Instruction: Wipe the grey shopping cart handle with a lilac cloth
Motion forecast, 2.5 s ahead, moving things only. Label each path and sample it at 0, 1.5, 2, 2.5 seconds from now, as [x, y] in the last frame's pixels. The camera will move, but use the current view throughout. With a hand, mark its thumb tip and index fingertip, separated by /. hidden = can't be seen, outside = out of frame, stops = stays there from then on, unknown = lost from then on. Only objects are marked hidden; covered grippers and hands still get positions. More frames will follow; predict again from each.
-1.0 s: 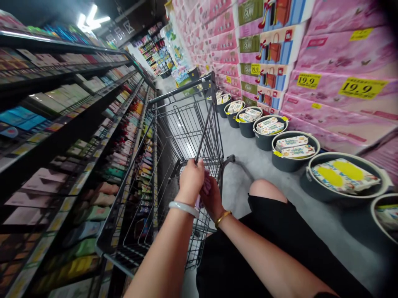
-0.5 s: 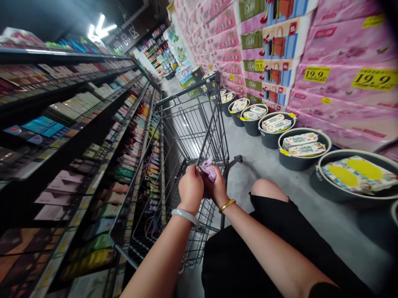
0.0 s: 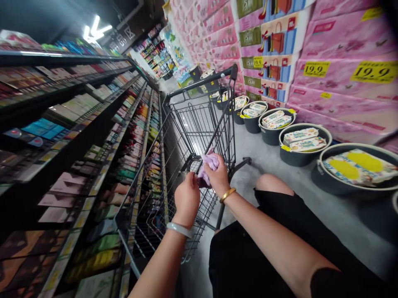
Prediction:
grey wire shopping cart: [183, 166] [191, 180] [190, 176] [192, 174]
lilac cloth: [208, 164] [232, 190] [240, 170] [245, 142]
left hand: [195, 177]/[195, 175] [216, 168]/[211, 174] [222, 168]/[214, 168] [225, 157]/[218, 165]
right hand: [206, 166]/[210, 158] [232, 179]/[234, 176] [238, 163]/[242, 157] [246, 141]/[251, 134]

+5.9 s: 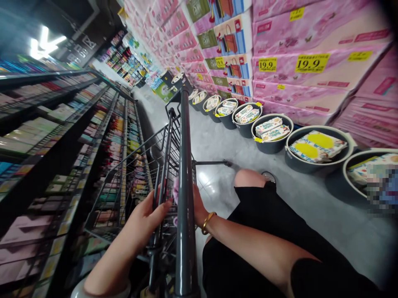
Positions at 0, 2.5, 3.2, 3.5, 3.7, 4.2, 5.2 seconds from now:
grey wire shopping cart: [159, 195] [136, 222] outside outside outside outside outside
lilac cloth: hidden [188, 170] [154, 223] [133, 278] [125, 267] [134, 243] [140, 247]
left hand: [174, 199]/[172, 186] [165, 192]/[158, 170] outside/[116, 279] outside outside outside outside

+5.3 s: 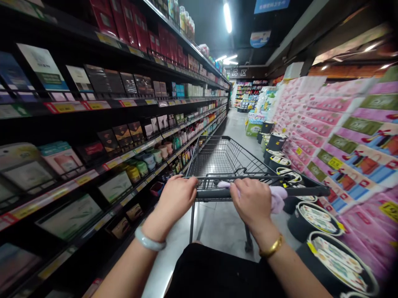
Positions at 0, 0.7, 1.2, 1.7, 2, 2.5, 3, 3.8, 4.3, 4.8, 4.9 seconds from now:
grey wire shopping cart: [227, 170] [222, 167] [225, 165] [225, 166] [223, 166] [226, 167] [229, 174] [230, 181] [230, 178] [232, 174] [233, 175]
lilac cloth: [272, 195] [277, 193] [271, 186] [264, 191] [286, 197] [306, 207] [290, 228] [276, 211] [243, 223] [229, 200] [226, 195]
left hand: [196, 188]/[200, 188] [227, 185]/[222, 191] [226, 186]/[221, 192] [223, 185]/[218, 191] [223, 185]/[218, 192] [208, 183]/[205, 190] [238, 210]/[241, 212] [226, 208]/[227, 210] [241, 223]/[238, 225] [208, 206]/[213, 212] [209, 213]/[216, 212]
right hand: [234, 183]/[238, 189] [256, 187]/[246, 175] [261, 187]/[257, 188] [250, 189]/[245, 182] [257, 182]/[255, 185] [267, 190]/[266, 194] [250, 219]/[248, 217] [287, 250]/[272, 224] [266, 251]/[258, 249] [229, 209]/[226, 207] [229, 205]/[224, 204]

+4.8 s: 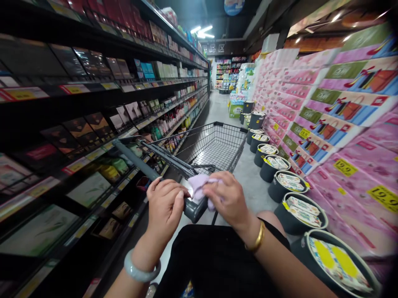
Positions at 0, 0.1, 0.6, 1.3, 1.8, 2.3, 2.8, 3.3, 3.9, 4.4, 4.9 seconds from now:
grey wire shopping cart: [205, 157] [205, 158] [199, 158] [190, 162] [196, 166] [198, 163] [194, 156] [204, 160] [220, 168] [234, 169] [228, 171]
lilac cloth: [201, 185] [199, 180] [187, 177] [187, 186] [189, 197] [187, 193] [195, 175] [196, 182] [179, 188] [204, 188] [209, 178]
left hand: [182, 194]/[189, 198] [182, 202]/[189, 199] [184, 198]/[187, 199] [153, 203]/[155, 205] [166, 190]/[162, 191] [157, 181]/[155, 183] [152, 178]/[151, 175] [151, 178]/[150, 176] [153, 165]/[152, 172] [178, 167]/[175, 154] [205, 177]/[199, 180]
right hand: [202, 194]/[199, 192] [202, 189]/[198, 189] [192, 184]/[188, 182] [189, 179]/[185, 180] [185, 206]/[183, 208] [182, 197]/[180, 197] [191, 166]/[190, 167] [188, 175]/[192, 172] [180, 184]/[181, 179] [203, 187]/[200, 178] [211, 174]/[213, 176]

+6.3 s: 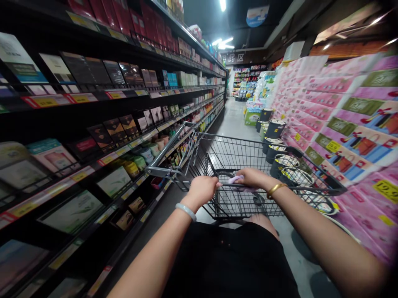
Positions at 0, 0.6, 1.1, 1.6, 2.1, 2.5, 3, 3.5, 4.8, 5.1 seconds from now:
grey wire shopping cart: [239, 175] [243, 175] [238, 175] [239, 178] [238, 175] [236, 172] [231, 171] [232, 170] [232, 168] [236, 168]
lilac cloth: [238, 181] [238, 195] [247, 193] [234, 205] [211, 197] [211, 201] [215, 197] [228, 195] [259, 180] [258, 179]
left hand: [221, 184]/[214, 187] [220, 183]/[213, 187] [222, 183]/[213, 186] [222, 183]/[213, 185] [202, 190]/[211, 177] [203, 190]/[210, 176] [203, 193]/[209, 176] [203, 192]/[210, 175] [220, 186]/[226, 175] [213, 178]/[220, 171]
right hand: [237, 182]/[239, 182] [246, 201]/[235, 195] [247, 200]/[241, 191] [236, 209]/[230, 202] [215, 204]/[208, 200] [215, 203]/[207, 198] [222, 202]/[213, 195] [236, 202]/[227, 194] [264, 181]/[258, 175] [265, 180]/[258, 175]

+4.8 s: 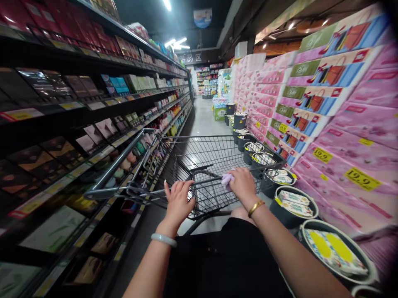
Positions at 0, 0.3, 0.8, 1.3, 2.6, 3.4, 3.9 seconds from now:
grey wire shopping cart: [199, 174] [203, 173] [203, 170] [203, 170] [204, 170] [195, 168] [189, 167]
lilac cloth: [227, 179] [226, 178] [233, 180] [230, 183] [222, 194] [230, 195] [232, 196]
left hand: [189, 197]/[194, 184] [181, 191]/[188, 181] [218, 185]/[222, 169] [218, 188]/[222, 175] [207, 189]/[213, 179] [198, 188]/[205, 178] [213, 193]/[223, 180]
right hand: [231, 179]/[225, 174] [232, 178]/[225, 174] [240, 182]/[232, 170] [242, 182]/[234, 172] [226, 195]/[220, 193] [236, 199]/[230, 194] [236, 200]/[230, 194]

